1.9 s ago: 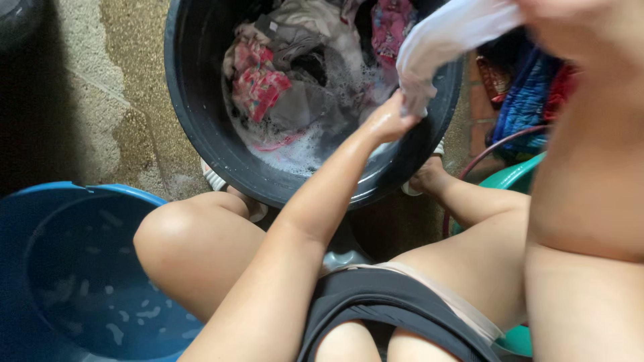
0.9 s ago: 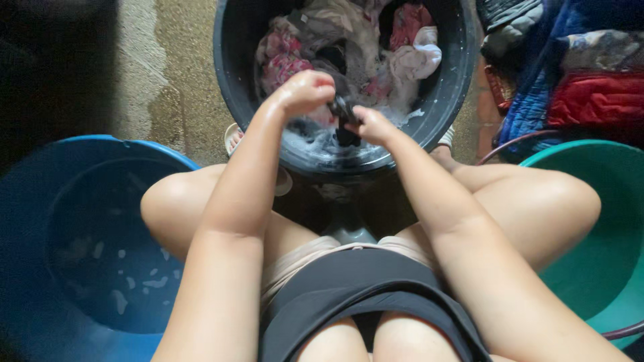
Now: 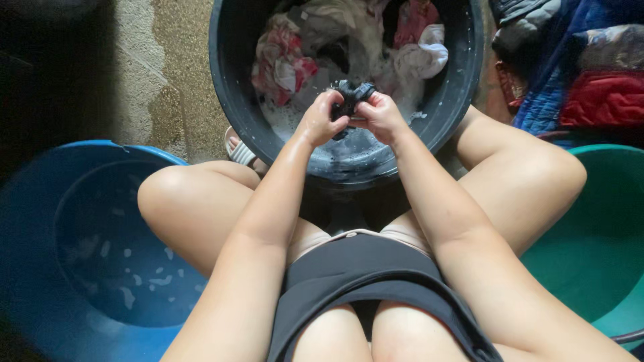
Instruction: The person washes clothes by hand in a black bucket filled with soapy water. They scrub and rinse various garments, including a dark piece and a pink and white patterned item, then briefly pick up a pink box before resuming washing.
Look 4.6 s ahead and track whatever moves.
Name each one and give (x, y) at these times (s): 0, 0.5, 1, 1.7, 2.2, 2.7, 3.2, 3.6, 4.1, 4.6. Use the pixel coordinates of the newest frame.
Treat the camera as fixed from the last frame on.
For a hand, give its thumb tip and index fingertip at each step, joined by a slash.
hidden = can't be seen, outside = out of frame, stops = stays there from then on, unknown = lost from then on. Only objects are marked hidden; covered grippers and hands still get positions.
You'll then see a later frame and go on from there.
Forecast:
black underwear with blue waistband: (350, 101) (359, 96) (342, 113) (342, 93) (326, 88) (347, 113) (335, 109) (325, 128) (327, 116) (333, 110)
left hand: (346, 119)/(339, 97) (315, 94)/(318, 93) (279, 98)/(283, 91) (283, 98)/(284, 112) (267, 78)/(307, 70) (331, 101)/(350, 95) (315, 97)/(332, 114) (309, 120)/(304, 124) (324, 105)/(329, 112) (324, 108)/(334, 115)
right hand: (357, 103)/(351, 98) (385, 89)/(384, 85) (390, 102)/(385, 103) (377, 87)/(377, 77) (372, 156)/(366, 144) (395, 84)/(362, 90) (355, 110)/(342, 98) (369, 122)/(367, 130) (352, 101)/(349, 112) (324, 122)/(322, 122)

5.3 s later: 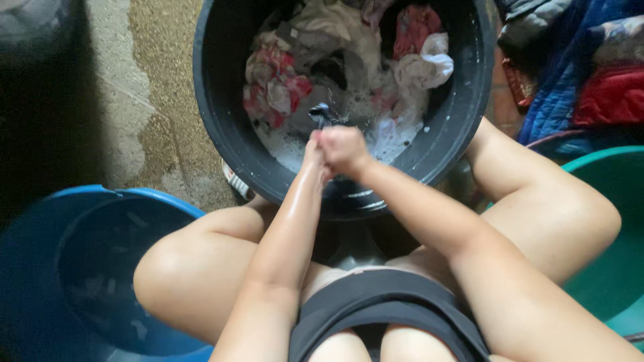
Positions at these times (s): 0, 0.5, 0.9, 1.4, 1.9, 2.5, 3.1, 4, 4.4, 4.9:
black underwear with blue waistband: (322, 121) (332, 124) (329, 120) (334, 128) (316, 126) (335, 119) (348, 124) (357, 139) (349, 141) (351, 131)
left hand: (340, 118)/(351, 123) (338, 124)/(343, 127) (330, 117)/(340, 126) (314, 114)/(331, 118) (312, 130)/(299, 108) (316, 112)/(326, 122) (315, 99)/(324, 103) (362, 119)/(373, 131) (352, 167)/(348, 162) (340, 147)/(337, 146)
right hand: (319, 133)/(319, 133) (327, 122)/(327, 124) (323, 125)/(324, 128) (347, 96)/(343, 111) (370, 132)/(369, 140) (347, 127)/(345, 127) (382, 116)/(386, 118) (369, 106)/(377, 106) (369, 143)/(369, 135) (361, 143)/(358, 129)

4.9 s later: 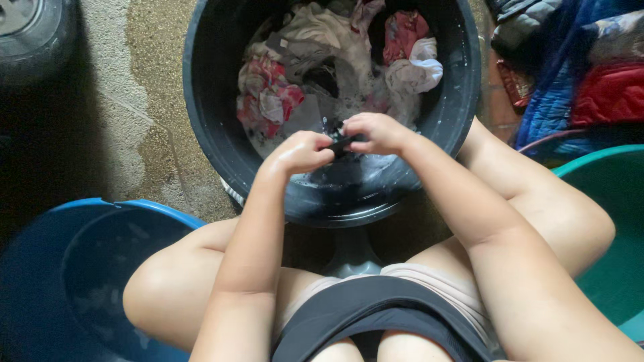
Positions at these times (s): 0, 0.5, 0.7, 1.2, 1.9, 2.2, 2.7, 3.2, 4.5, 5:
black underwear with blue waistband: (340, 141) (327, 140) (341, 143) (329, 146) (339, 127) (326, 138) (342, 133) (324, 151) (349, 124) (340, 145)
left hand: (329, 157)/(326, 156) (314, 99)/(342, 110) (332, 102)/(348, 107) (329, 111)/(340, 117) (341, 128)/(332, 131) (316, 133)/(311, 135) (333, 126)/(340, 126) (327, 132)/(342, 140) (330, 118)/(331, 116) (317, 125)/(329, 124)
right hand: (351, 152)/(348, 138) (322, 120)/(321, 124) (331, 94)/(328, 100) (316, 132)/(322, 139) (339, 113)/(343, 105) (362, 152)/(363, 159) (355, 122)/(349, 134) (324, 126)/(329, 138) (375, 112)/(383, 92) (358, 120)/(356, 118)

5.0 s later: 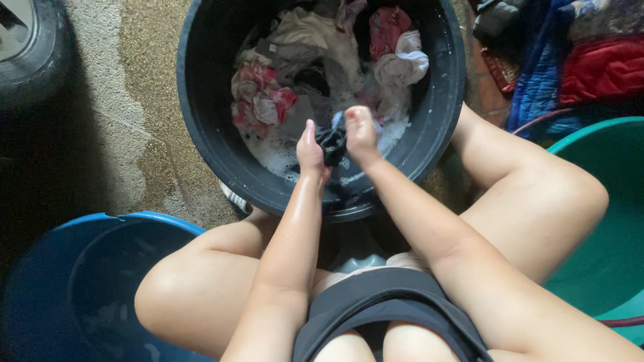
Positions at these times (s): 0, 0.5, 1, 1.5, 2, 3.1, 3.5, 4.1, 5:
black underwear with blue waistband: (333, 143) (334, 156) (327, 155) (298, 136) (324, 136) (330, 145) (301, 133) (325, 129) (322, 123)
left hand: (308, 126)/(320, 123) (325, 127)/(334, 130) (316, 120)/(322, 133) (282, 134)/(271, 127) (321, 123)/(326, 123) (322, 120)/(334, 123) (291, 130)/(288, 126) (319, 116)/(325, 121) (305, 129)/(324, 131)
right hand: (347, 116)/(346, 114) (314, 109)/(313, 114) (309, 140)/(312, 141) (363, 124)/(369, 127) (332, 124)/(326, 127) (313, 115)/(317, 119) (362, 126)/(365, 136) (340, 111)/(330, 120) (313, 134)/(316, 131)

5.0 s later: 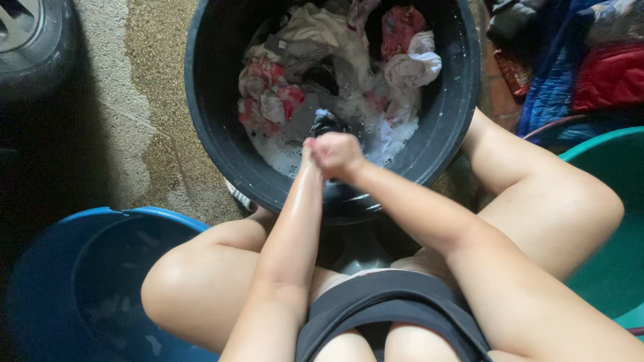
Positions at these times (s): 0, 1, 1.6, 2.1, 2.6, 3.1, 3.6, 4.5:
black underwear with blue waistband: (327, 129) (332, 132) (328, 138) (332, 141) (326, 147) (336, 159) (335, 160) (317, 129)
left hand: (310, 134)/(328, 136) (312, 128)/(312, 135) (319, 129)/(325, 128) (326, 125)/(324, 129) (318, 143)/(333, 144) (325, 130)/(335, 136) (318, 130)/(332, 135) (297, 137)/(297, 132)
right hand: (318, 139)/(321, 136) (356, 129)/(357, 141) (335, 134)/(330, 131) (344, 125)/(329, 131) (312, 153)/(322, 157) (312, 142)/(319, 144) (309, 119)/(317, 130) (352, 134)/(350, 141)

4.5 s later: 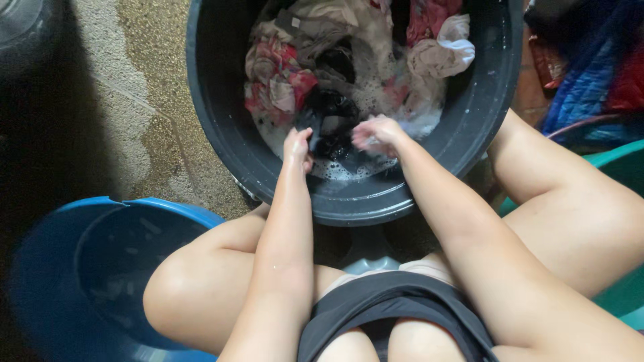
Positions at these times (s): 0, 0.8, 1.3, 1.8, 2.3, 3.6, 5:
black underwear with blue waistband: (329, 121) (348, 117) (346, 128) (352, 154) (351, 130) (354, 154) (443, 41)
left hand: (308, 128)/(309, 123) (345, 136)/(334, 144) (323, 107)/(342, 108) (334, 117)/(346, 122) (347, 156)/(342, 147) (341, 120)/(351, 126) (431, 73)/(400, 26)
right hand: (364, 128)/(361, 135) (356, 123)/(355, 97) (356, 117)/(350, 114) (336, 101)/(337, 113) (354, 147)/(360, 142) (341, 106)/(343, 115) (463, 43)/(475, 6)

